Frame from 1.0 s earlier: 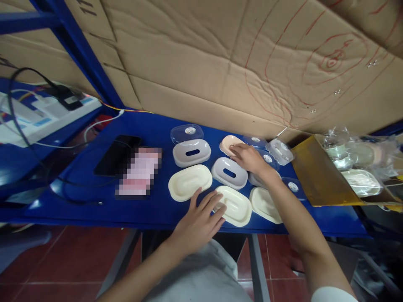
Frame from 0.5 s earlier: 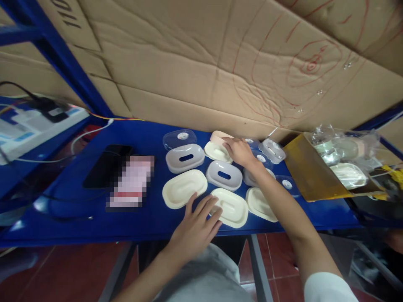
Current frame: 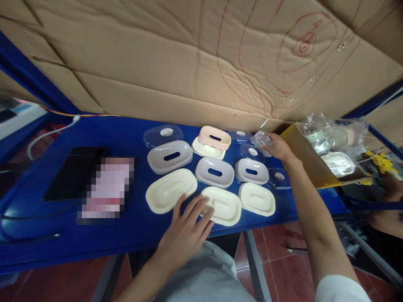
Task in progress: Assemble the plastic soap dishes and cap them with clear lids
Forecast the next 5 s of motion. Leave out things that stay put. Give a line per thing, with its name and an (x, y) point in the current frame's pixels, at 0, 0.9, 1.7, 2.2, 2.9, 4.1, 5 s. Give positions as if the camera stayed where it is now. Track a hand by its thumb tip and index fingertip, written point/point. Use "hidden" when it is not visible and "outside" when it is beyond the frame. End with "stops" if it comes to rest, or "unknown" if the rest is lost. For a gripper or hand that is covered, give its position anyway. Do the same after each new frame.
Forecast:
cream soap dish base: (220, 206) (220, 206) (220, 206) (220, 206) (220, 206) (221, 199) (209, 168)
cream soap dish base: (257, 199) (257, 199) (257, 199) (257, 199) (257, 199) (262, 210) (255, 188)
gray slotted soap tray: (215, 173) (215, 173) (215, 173) (215, 173) (215, 173) (218, 171) (203, 140)
gray slotted soap tray: (252, 171) (252, 171) (252, 171) (252, 171) (252, 171) (257, 181) (251, 161)
gray slotted soap tray: (262, 143) (262, 143) (262, 143) (261, 144) (264, 142) (236, 151) (236, 151)
clear lid with sticker: (264, 140) (271, 146) hidden hidden hidden (274, 155) (274, 155)
left hand: (213, 221)/(214, 212) (213, 221)/(215, 212) (213, 221)/(215, 211) (213, 221)/(215, 211) (213, 218)/(214, 209) (217, 186)/(221, 177) (203, 157)/(208, 149)
right hand: (261, 143)/(265, 135) (269, 148)/(268, 140) (266, 145)/(262, 140) (261, 144)/(264, 147) (276, 147)/(270, 149) (252, 206)/(253, 181) (250, 185)/(247, 173)

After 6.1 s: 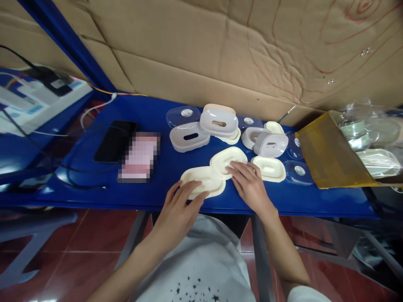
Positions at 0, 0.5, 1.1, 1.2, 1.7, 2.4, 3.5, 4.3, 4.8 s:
cream soap dish base: (203, 182) (194, 172) (203, 166) (204, 167) (204, 167) (207, 173) hidden hidden hidden
cream soap dish base: (229, 162) (231, 178) (235, 177) (235, 178) (237, 171) (229, 150) stops
gray slotted soap tray: (190, 137) (190, 137) (190, 137) (190, 137) (196, 142) (205, 171) (206, 178) stops
gray slotted soap tray: (219, 122) (219, 122) (219, 122) (219, 122) (219, 122) (219, 122) (220, 120) (199, 132) (199, 132)
left hand: (197, 200)/(207, 193) (191, 188)/(193, 184) (197, 187)/(201, 178) (195, 178)/(201, 167) (189, 152)/(193, 146) (203, 187)/(205, 181) (208, 131)/(211, 125) (183, 123)/(187, 113) (181, 129)/(179, 107)
right hand: (234, 178)/(223, 166) (234, 195)/(229, 187) (234, 194)/(231, 186) (234, 194)/(231, 186) (236, 188)/(234, 179) (216, 187)/(209, 177) (238, 174)/(233, 165) (236, 174)/(232, 161) (237, 180)/(234, 166)

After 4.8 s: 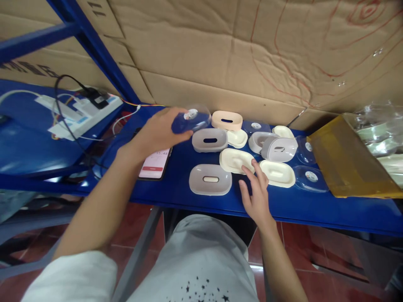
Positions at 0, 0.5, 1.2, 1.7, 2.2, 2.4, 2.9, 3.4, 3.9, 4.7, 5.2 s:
cream soap dish base: (277, 174) (277, 174) (277, 174) (266, 180) (259, 181) (245, 183) hidden hidden hidden hidden hidden
gray slotted soap tray: (210, 180) (210, 180) (213, 180) (200, 162) stops
gray slotted soap tray: (280, 148) (280, 148) (280, 148) (280, 148) (280, 152) (262, 174) (240, 184) (237, 189) (240, 192) stops
clear lid with sticker: (191, 119) (214, 174) (213, 177) (200, 159) stops
clear lid with sticker: (310, 179) (310, 179) (310, 179) (310, 179) (310, 179) (310, 179) (310, 179) (305, 176) (299, 189) (243, 188) (240, 190)
left hand: (191, 134)/(190, 115) (205, 187)/(212, 170) (208, 191)/(214, 177) (224, 201)/(238, 191) (246, 201)/(252, 196) (234, 202)/(241, 196) (232, 203)/(230, 194) (233, 205)/(227, 195) (231, 208)/(229, 199) (229, 205)/(229, 193) (229, 205)/(232, 187)
right hand: (242, 183)/(239, 169) (245, 177)/(236, 162) (228, 195)/(223, 176) (257, 202)/(253, 186) (282, 168)/(276, 162) (271, 189)/(262, 183) (242, 206)/(228, 197) (288, 172)/(288, 161) (296, 203)/(302, 183) (244, 206)/(252, 184) (239, 208)/(246, 188)

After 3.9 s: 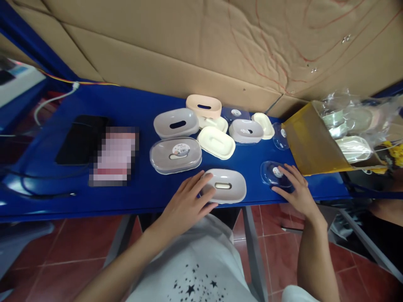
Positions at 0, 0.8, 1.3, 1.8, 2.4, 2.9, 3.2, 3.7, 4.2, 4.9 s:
cream soap dish base: (216, 143) (216, 143) (216, 143) (216, 143) (223, 164) (224, 164) (220, 167) (215, 176) (214, 176) (217, 194)
gray slotted soap tray: (224, 185) (225, 184) (223, 185) (254, 178) (288, 163) stops
gray slotted soap tray: (246, 131) (246, 131) (246, 131) (246, 131) (246, 131) (249, 131) (271, 126) (263, 136) (246, 151) (219, 181)
clear lid with sticker: (276, 174) (226, 181) (224, 183) (255, 175) (290, 160) stops
clear lid with sticker: hidden hidden hidden hidden hidden (241, 137) (241, 137) (245, 155) stops
left hand: (215, 201)/(213, 193) (213, 199)/(212, 187) (213, 199)/(215, 180) (216, 197)/(219, 178) (223, 190)/(229, 180) (219, 187)/(225, 177) (219, 189)/(228, 181) (206, 194)/(217, 190) (203, 196)/(209, 194) (206, 200)/(208, 189)
right hand: (274, 186)/(278, 168) (228, 197)/(236, 174) (223, 200)/(230, 180) (254, 191)/(262, 172) (246, 155)/(240, 142) (254, 140)/(250, 135) (257, 138)/(256, 128) (250, 166)/(249, 152) (257, 170)/(253, 161) (235, 202)/(229, 197)

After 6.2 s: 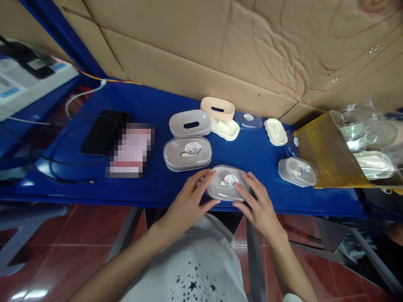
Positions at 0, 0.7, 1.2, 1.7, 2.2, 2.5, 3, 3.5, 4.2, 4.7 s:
cream soap dish base: (225, 128) (225, 128) (226, 129) (225, 148) (221, 178) (220, 192) hidden hidden hidden hidden
gray slotted soap tray: (227, 185) (228, 185) (267, 162) stops
peach slotted soap tray: (217, 108) (217, 108) (217, 108) (217, 111) (227, 152) (222, 176) (219, 180) stops
clear lid with sticker: (229, 182) (229, 182) (268, 159) stops
clear lid with sticker: (293, 144) (293, 144) (293, 144) (293, 144) (293, 144) (293, 144) (293, 144) (290, 133) (221, 176) (222, 176)
left hand: (219, 200)/(217, 173) (218, 199)/(216, 174) (212, 194)/(218, 179) (212, 184)/(219, 167) (209, 188)/(214, 183) (210, 192)/(215, 180) (207, 195)/(212, 187) (206, 193)/(212, 186) (207, 193)/(211, 172) (209, 192)/(212, 171)
right hand: (235, 202)/(235, 185) (238, 202)/(235, 187) (230, 148)/(227, 132) (230, 128)/(225, 119) (236, 168)/(231, 162) (231, 194)/(223, 187) (280, 151)/(279, 143) (280, 140)/(291, 132) (230, 195)/(220, 178) (227, 197)/(220, 183)

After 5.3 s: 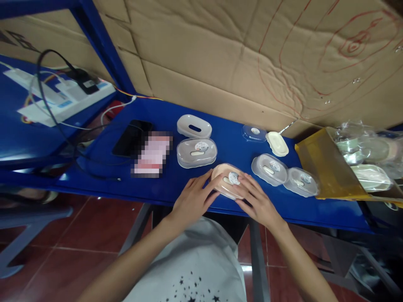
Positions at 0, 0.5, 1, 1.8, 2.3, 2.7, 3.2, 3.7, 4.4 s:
cream soap dish base: (277, 143) (277, 143) (277, 143) (276, 142) (284, 138) (223, 195) hidden hidden hidden
gray slotted soap tray: (194, 128) (194, 128) (194, 128) (200, 118) (205, 111) (226, 169) (222, 188) (223, 188) (225, 185)
peach slotted soap tray: (230, 182) (230, 180) (231, 174) (235, 150) stops
clear lid with sticker: (231, 180) (232, 177) (233, 171) (236, 147) stops
left hand: (217, 191)/(223, 174) (221, 191)/(218, 168) (215, 187)/(215, 167) unknown
right hand: (238, 199)/(234, 185) (235, 197)/(230, 179) (235, 188)/(230, 171) (273, 152)/(275, 148) (284, 147)/(283, 144) (233, 210)/(225, 203) (236, 208)/(235, 193) (253, 189)/(250, 171) (259, 143)/(262, 130)

